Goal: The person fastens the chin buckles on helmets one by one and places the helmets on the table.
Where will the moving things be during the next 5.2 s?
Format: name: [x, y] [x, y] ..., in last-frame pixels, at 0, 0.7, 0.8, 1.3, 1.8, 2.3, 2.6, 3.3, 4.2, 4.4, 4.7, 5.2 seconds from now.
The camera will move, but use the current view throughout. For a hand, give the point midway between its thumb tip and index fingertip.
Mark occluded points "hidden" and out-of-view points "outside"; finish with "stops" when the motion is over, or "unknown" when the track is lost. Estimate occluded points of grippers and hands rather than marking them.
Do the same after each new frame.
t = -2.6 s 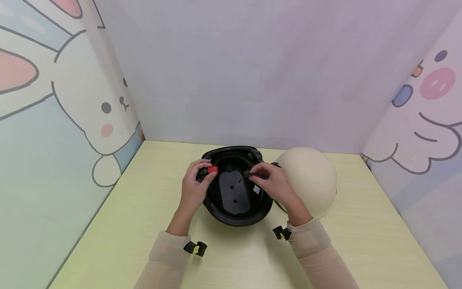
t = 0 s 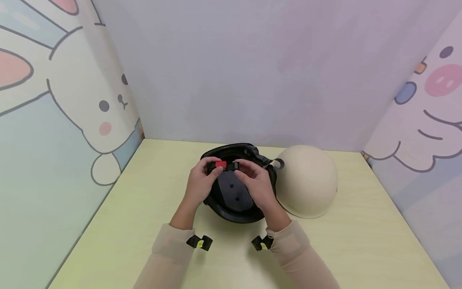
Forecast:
left hand: [221, 164] [223, 170] [223, 170] [225, 171] [225, 177] [222, 181] [215, 176] [200, 176] [206, 178] [207, 178] [211, 179] [211, 180]
right hand: [235, 168] [228, 171] [228, 171] [232, 171] [239, 171] [264, 166] [271, 166] [270, 174] [268, 164] [266, 162] [261, 160] [253, 162]

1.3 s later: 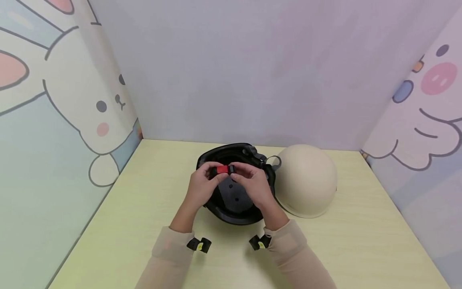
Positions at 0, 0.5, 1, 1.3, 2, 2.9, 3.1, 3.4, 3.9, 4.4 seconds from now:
left hand: [224, 171] [224, 178] [221, 181] [213, 176] [198, 176] [205, 178] [206, 178] [209, 179] stops
right hand: [231, 171] [238, 171] [263, 166] [270, 165] [269, 174] [267, 163] [265, 161] [259, 160] [252, 161] [262, 159]

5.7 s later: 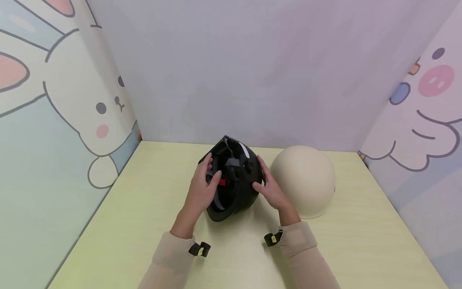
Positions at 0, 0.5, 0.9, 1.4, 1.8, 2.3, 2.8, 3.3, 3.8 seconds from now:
left hand: [215, 163] [241, 158] [239, 160] [228, 153] [207, 149] [192, 156] [189, 158] [192, 158] [210, 153]
right hand: [256, 169] [252, 169] [252, 169] [252, 165] [255, 166] [253, 166] [251, 166] stops

